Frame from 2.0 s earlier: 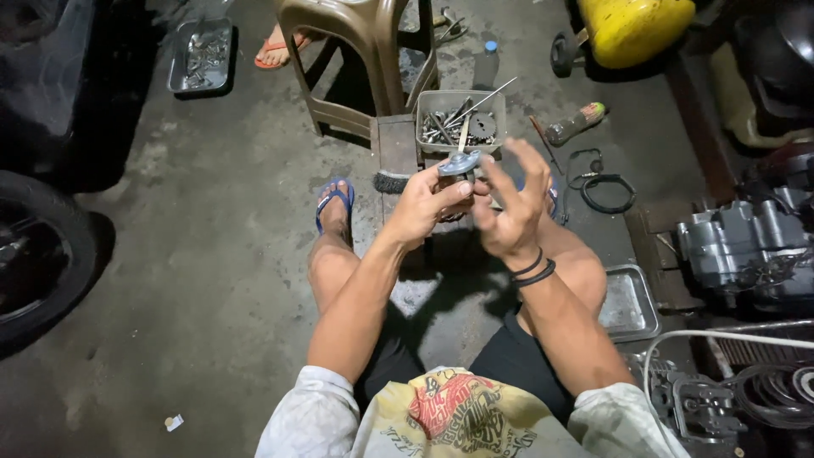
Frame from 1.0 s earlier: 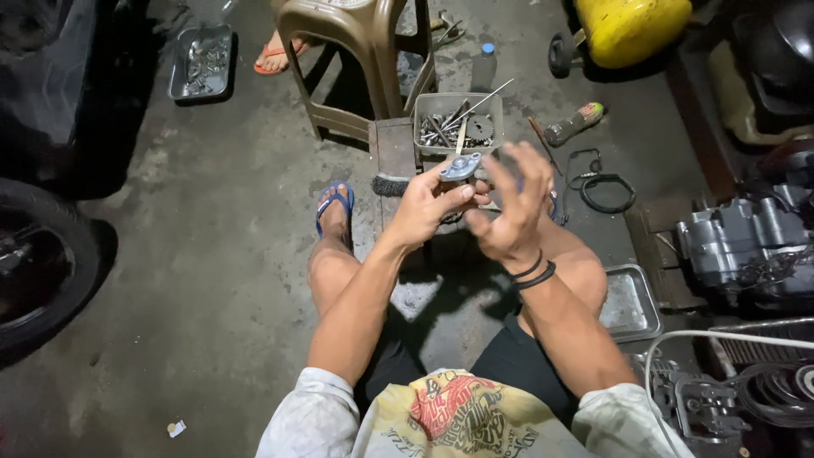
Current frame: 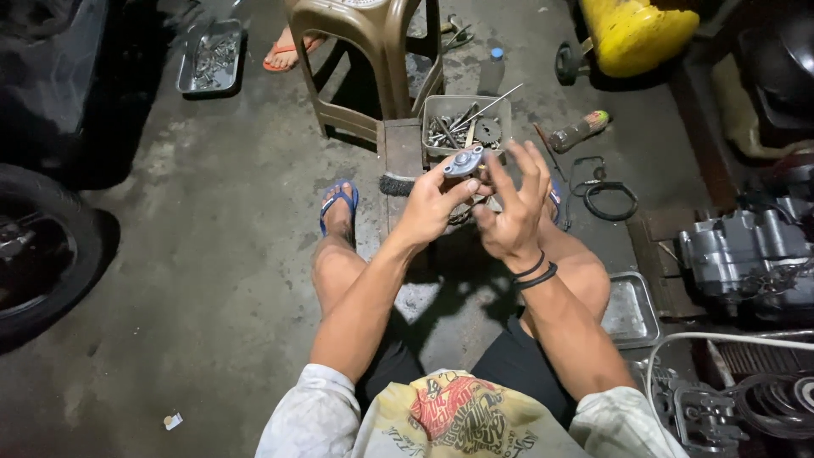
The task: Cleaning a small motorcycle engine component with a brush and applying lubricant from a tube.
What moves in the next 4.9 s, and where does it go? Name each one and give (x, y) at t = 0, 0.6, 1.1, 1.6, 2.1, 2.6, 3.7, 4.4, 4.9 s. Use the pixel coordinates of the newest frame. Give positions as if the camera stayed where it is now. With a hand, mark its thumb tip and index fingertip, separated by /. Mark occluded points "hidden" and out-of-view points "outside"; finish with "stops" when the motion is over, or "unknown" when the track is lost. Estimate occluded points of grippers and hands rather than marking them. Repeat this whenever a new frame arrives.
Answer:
left hand: (481, 182)/(479, 149) (471, 183)/(463, 141) (460, 170)/(445, 128) (462, 172)/(460, 153) (461, 174)/(458, 154) (463, 175)/(462, 159) (465, 173)/(458, 160) (474, 181)/(467, 168) (474, 182)/(466, 169)
right hand: (476, 213)/(488, 153) (469, 214)/(479, 152) (486, 203)/(489, 146) (487, 200)/(480, 152) (486, 202)/(480, 155) (490, 197)/(482, 154) (482, 201)/(478, 154) (491, 191)/(485, 149) (499, 185)/(484, 149)

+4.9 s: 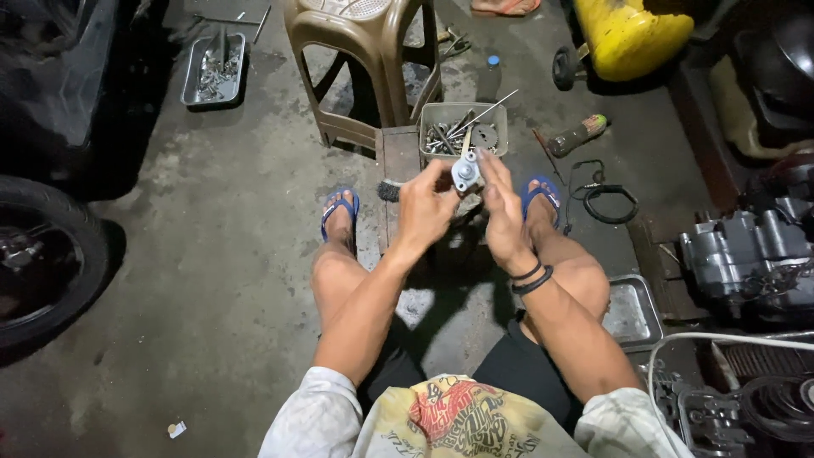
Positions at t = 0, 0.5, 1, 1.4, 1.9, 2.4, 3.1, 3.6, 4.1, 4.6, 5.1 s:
right hand: (492, 188)/(478, 153) (480, 196)/(470, 161) (482, 196)/(475, 158) (476, 201)/(471, 160) (478, 197)/(474, 156) (472, 193)/(474, 152) (463, 205)/(467, 160) (469, 194)/(473, 150) stops

